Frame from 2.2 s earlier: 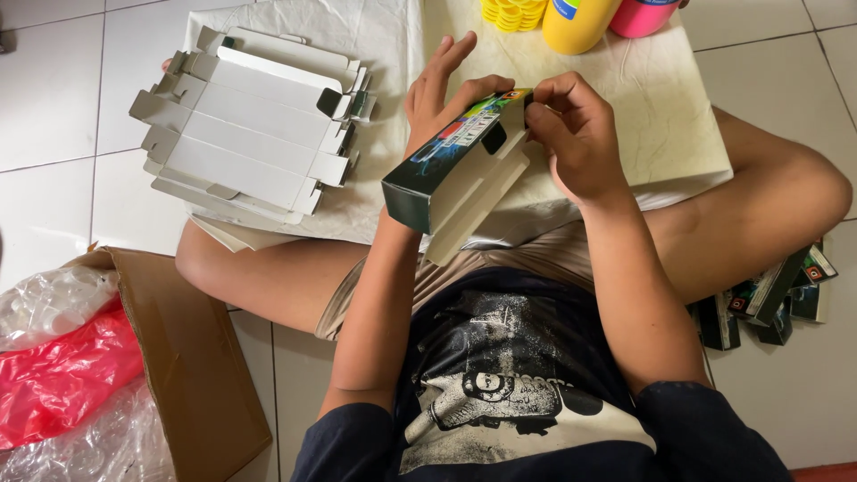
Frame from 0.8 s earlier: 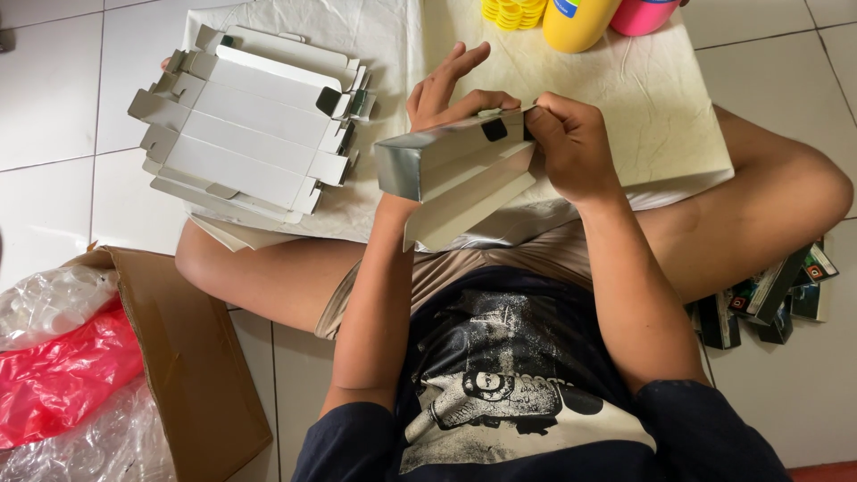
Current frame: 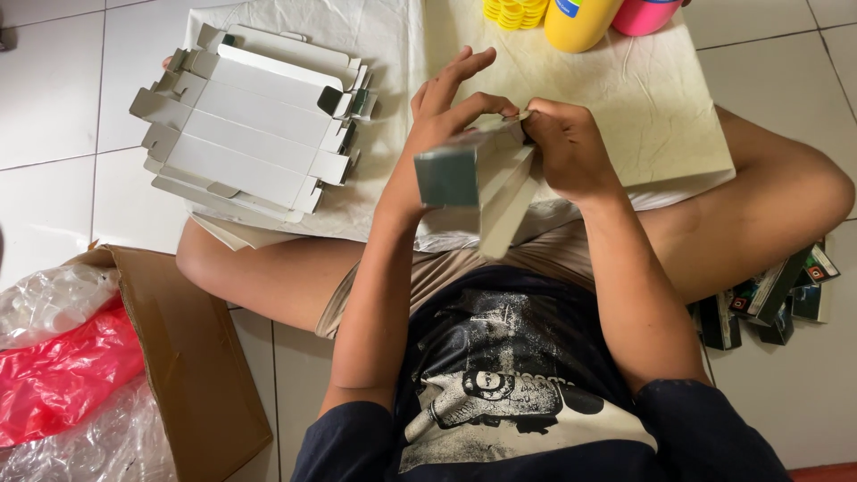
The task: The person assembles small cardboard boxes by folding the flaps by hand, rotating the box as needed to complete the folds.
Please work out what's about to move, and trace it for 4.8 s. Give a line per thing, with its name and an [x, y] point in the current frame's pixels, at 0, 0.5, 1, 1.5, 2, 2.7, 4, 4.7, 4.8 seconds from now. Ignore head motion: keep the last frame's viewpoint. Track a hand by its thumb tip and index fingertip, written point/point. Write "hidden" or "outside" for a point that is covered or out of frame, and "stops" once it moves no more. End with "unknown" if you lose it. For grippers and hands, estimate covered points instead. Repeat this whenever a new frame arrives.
dark printed cardboard box: [478, 177] [477, 158] [511, 144] [506, 97] [522, 88] [513, 102] [508, 112] [503, 124] [503, 123]
left hand: [497, 130]/[513, 119] [435, 88]/[447, 73] [436, 105]/[462, 82] [444, 86]/[414, 31] [444, 86]/[410, 35] [429, 79]/[426, 57] [430, 90]/[435, 77] [437, 94]/[433, 90] [436, 95]/[434, 89]
right hand: [531, 112]/[554, 146] [537, 103]/[512, 102] [531, 103]/[547, 73] [563, 44]/[564, 12] [601, 70]/[625, 73] [606, 76]/[608, 65] [582, 84]/[585, 74] [569, 90]/[575, 86] [570, 89]/[576, 82]

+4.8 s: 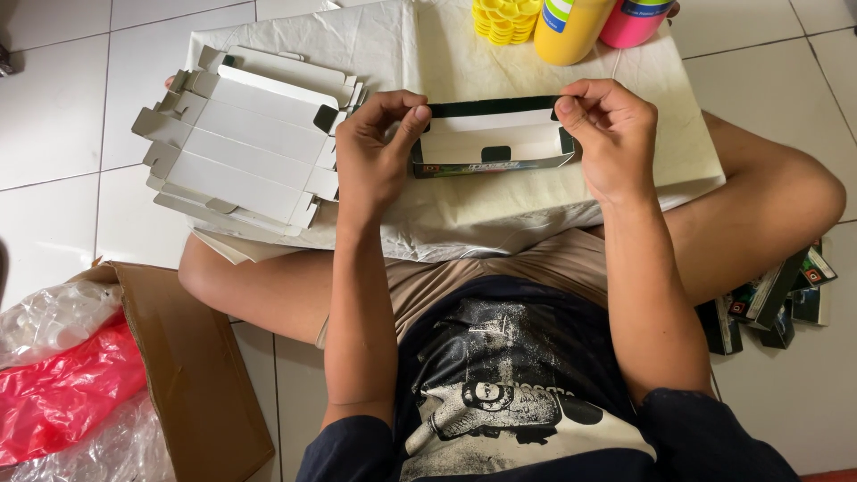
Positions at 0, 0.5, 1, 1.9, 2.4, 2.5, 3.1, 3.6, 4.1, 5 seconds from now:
dark printed cardboard box: [494, 137] [508, 135] [514, 108] [513, 120] [514, 129] [515, 130] [512, 126] [511, 125] [513, 118] [508, 115]
left hand: [427, 111]/[425, 105] [454, 119]/[443, 98] [435, 109]/[430, 74] [441, 106]/[445, 80] [449, 115]/[452, 102] [451, 120]/[453, 105] [470, 144]/[470, 119] [464, 137]/[467, 121] [456, 133]/[458, 117] [443, 120]/[431, 101]
right hand: [558, 102]/[563, 95] [569, 118]/[583, 93] [582, 111]/[597, 86] [591, 105]/[601, 82] [592, 109]/[590, 97] [592, 110]/[590, 97] [586, 121]/[583, 118] [563, 127]/[564, 116] [582, 123]/[577, 92] [593, 117]/[588, 106]

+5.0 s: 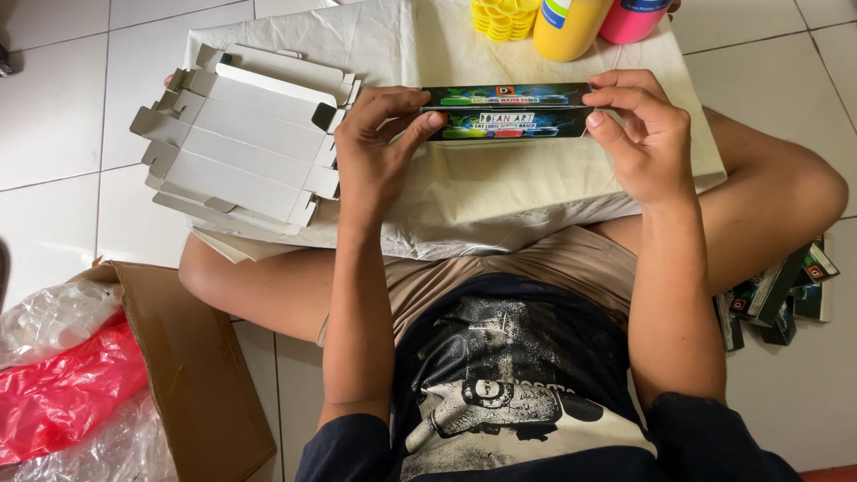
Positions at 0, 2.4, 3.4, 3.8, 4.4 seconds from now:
dark printed cardboard box: [506, 112] hidden [823, 355] stops
printed cardboard box blank: [248, 139] [248, 139] [237, 129] [234, 126] [201, 75]
left hand: [441, 118]/[428, 99] [466, 137]/[465, 139] [455, 151]/[444, 124] [451, 152]/[442, 112] [468, 132]/[452, 101]
right hand: [592, 114]/[587, 103] [677, 150]/[701, 121] [294, 66]/[319, 78] [271, 60]/[286, 67] outside/[358, 15]

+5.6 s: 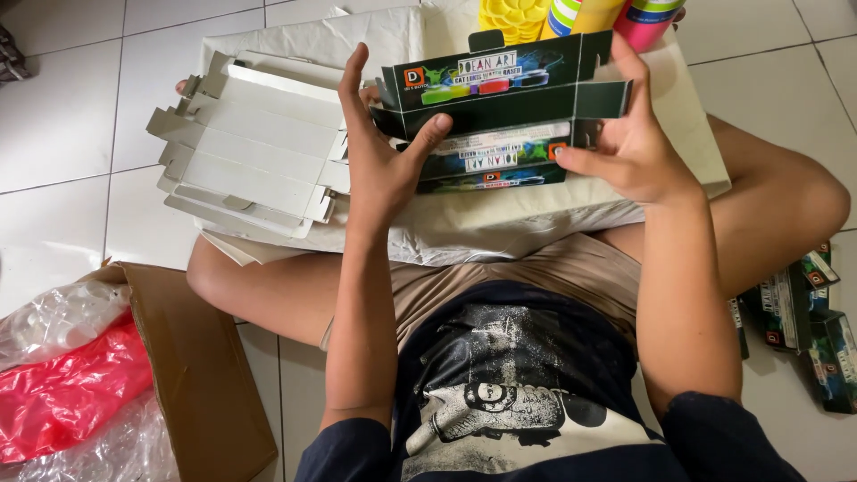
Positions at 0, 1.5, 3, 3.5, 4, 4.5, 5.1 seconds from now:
printed cardboard box blank: [493, 115] [505, 132] [504, 135] [513, 134] [514, 132] [515, 137] [514, 142]
left hand: [442, 116]/[362, 50] [501, 184]/[481, 186] [484, 237]/[500, 197] [507, 238]/[511, 192] [479, 234]/[507, 194] [478, 230]/[519, 192] [492, 240]/[512, 197]
right hand: [569, 151]/[602, 39] [519, 218]/[528, 191] [502, 239]/[510, 195] [514, 240]/[522, 193] [524, 228]/[532, 191] [527, 226]/[529, 193] [576, 199]/[580, 176]

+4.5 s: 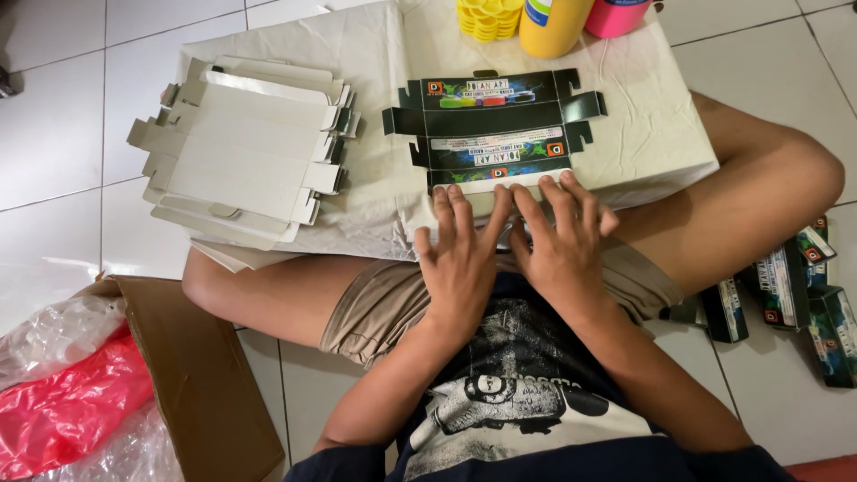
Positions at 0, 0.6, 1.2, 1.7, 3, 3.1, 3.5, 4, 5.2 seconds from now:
printed cardboard box blank: [493, 130] [492, 135] [491, 150] [493, 150] [495, 149] [498, 148] [498, 148] [493, 151] [503, 152]
left hand: [463, 226]/[501, 185] [478, 235]/[495, 191] [447, 185]/[447, 162] [474, 204]/[486, 187] [507, 209]/[518, 189] [507, 209]/[517, 189] [502, 205]/[522, 184] [492, 209]/[520, 186] [458, 196]/[435, 173]
right hand: [514, 219]/[512, 186] [560, 189]/[562, 166] [560, 159]/[563, 140] [567, 145]/[565, 129] [538, 204]/[538, 181] [535, 205]/[538, 180] [528, 217]/[541, 178] [537, 217]/[538, 180] [573, 168]/[574, 122]

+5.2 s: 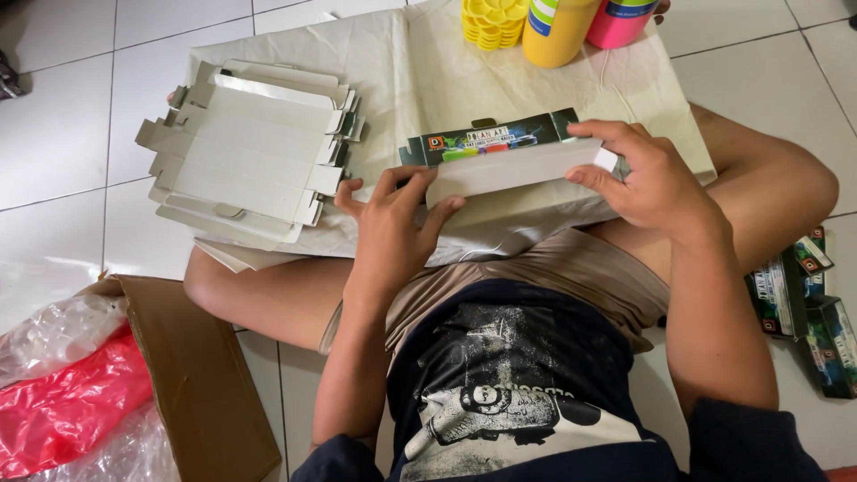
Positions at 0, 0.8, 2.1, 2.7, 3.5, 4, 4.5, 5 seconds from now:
printed cardboard box blank: [506, 158] [492, 149] [476, 153] stops
left hand: [461, 200]/[439, 177] [454, 171]/[457, 153] [505, 177]/[472, 126] [506, 188]/[474, 123] stops
right hand: [575, 175]/[576, 130] [552, 148]/[562, 108] [499, 167]/[490, 156] [499, 152]/[494, 139] [506, 110]/[495, 116] [514, 181]/[523, 180] [525, 173]/[517, 177] [495, 96]/[476, 90]

